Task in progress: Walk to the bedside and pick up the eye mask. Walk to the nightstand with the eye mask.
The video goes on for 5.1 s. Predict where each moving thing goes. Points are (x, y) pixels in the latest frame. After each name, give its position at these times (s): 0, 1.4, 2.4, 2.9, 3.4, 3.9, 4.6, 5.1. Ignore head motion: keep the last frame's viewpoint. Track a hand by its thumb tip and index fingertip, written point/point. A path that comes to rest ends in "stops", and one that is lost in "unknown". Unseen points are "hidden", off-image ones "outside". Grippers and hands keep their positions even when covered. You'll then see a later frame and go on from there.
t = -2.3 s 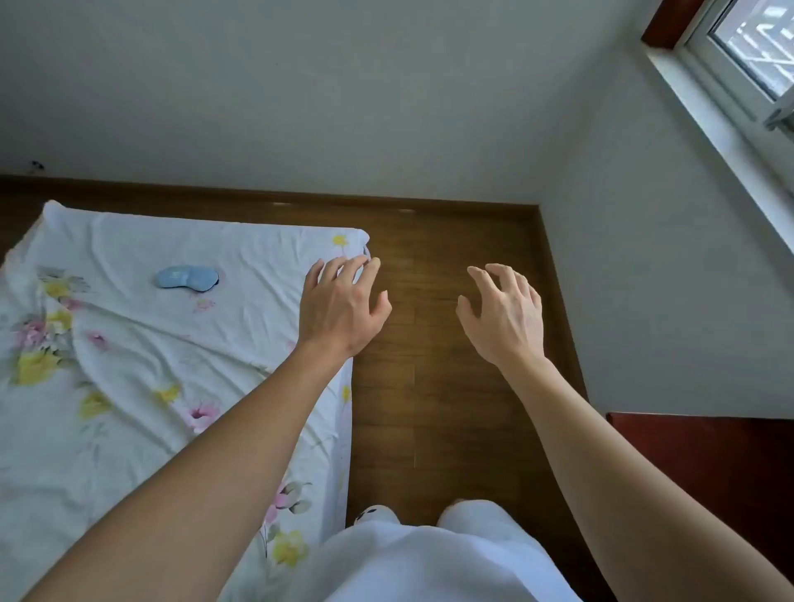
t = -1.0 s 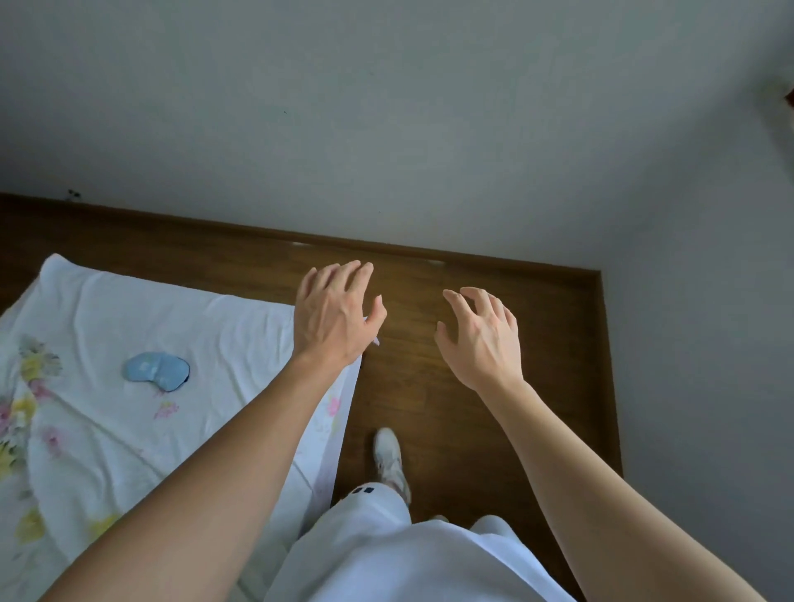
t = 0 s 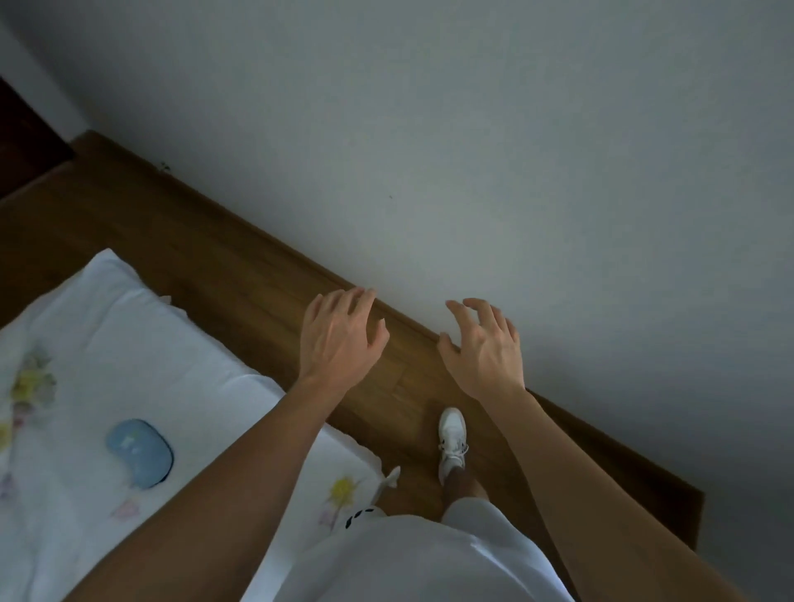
light blue eye mask with black backing: (140, 452) (140, 452) (140, 452) (140, 452) (140, 452) (129, 459) (20, 419) outside
left hand: (381, 324)/(367, 297) (117, 228)/(97, 238) (54, 376)/(41, 409) (138, 423)/(125, 449) (165, 440)/(137, 463) (145, 470)/(137, 470) (39, 405)/(30, 420) outside
right hand: (444, 336)/(454, 306) (142, 203)/(130, 192) (12, 355)/outside (105, 403)/(86, 423) (147, 423)/(125, 457) (115, 444)/(121, 462) outside outside

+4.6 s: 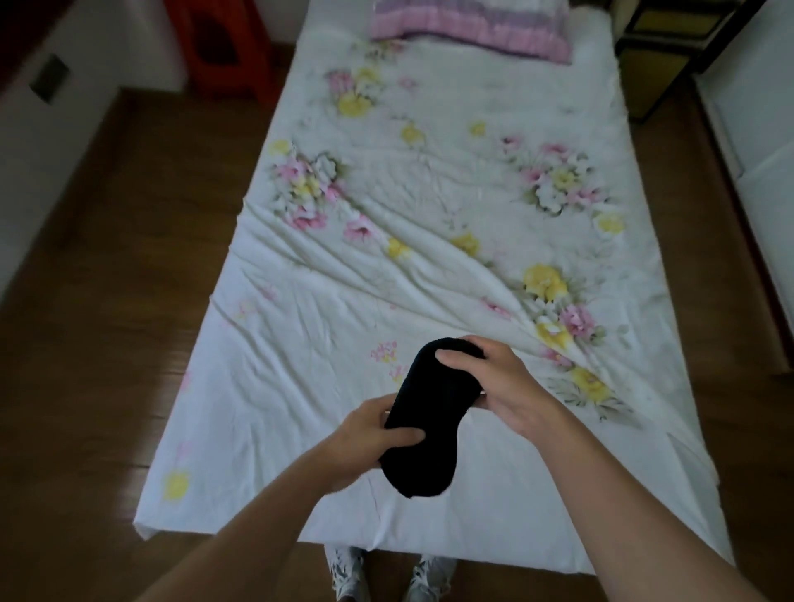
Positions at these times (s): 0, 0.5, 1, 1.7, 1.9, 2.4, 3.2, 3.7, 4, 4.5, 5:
light blue eye mask with black backing: (431, 412) (429, 521) (417, 483) (399, 468) (417, 492) (516, 572) outside outside hidden outside outside
left hand: (426, 438)/(432, 412) (449, 590)/(447, 539) (415, 506)/(451, 474) (426, 540)/(420, 425) (459, 565)/(433, 452) outside/(524, 537) unknown
right hand: (436, 360)/(438, 357) (411, 448)/(415, 413) (506, 520)/(408, 514) (551, 461)/(548, 397) (566, 488)/(522, 438) outside/(576, 548) unknown

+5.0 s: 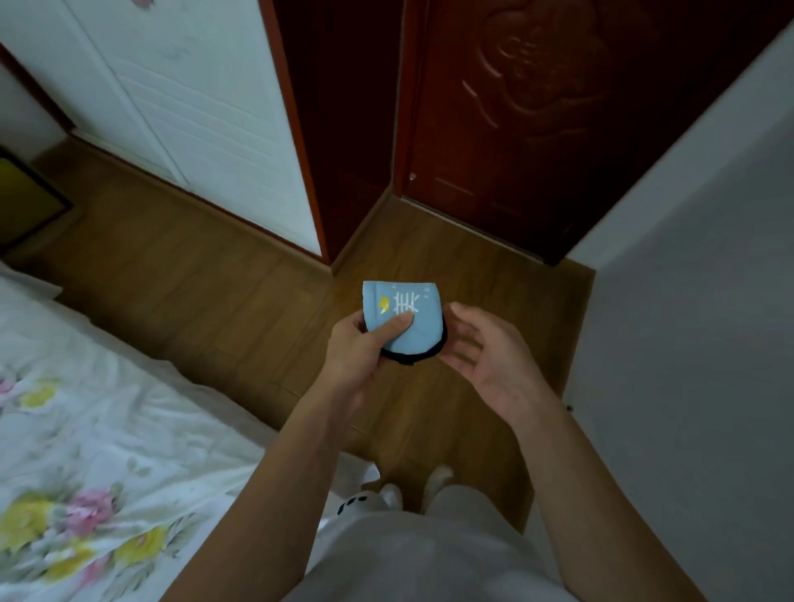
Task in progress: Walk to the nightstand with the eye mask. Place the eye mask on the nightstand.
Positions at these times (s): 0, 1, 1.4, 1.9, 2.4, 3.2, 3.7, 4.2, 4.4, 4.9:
light blue eye mask with black backing: (403, 319) (181, 156) outside outside outside outside outside outside outside outside
left hand: (409, 319)/(401, 312) (183, 144)/(183, 160) outside outside outside outside outside outside outside outside
right hand: (449, 312)/(441, 308) (197, 126)/(193, 136) (8, 89)/(16, 106) outside outside outside outside outside outside outside

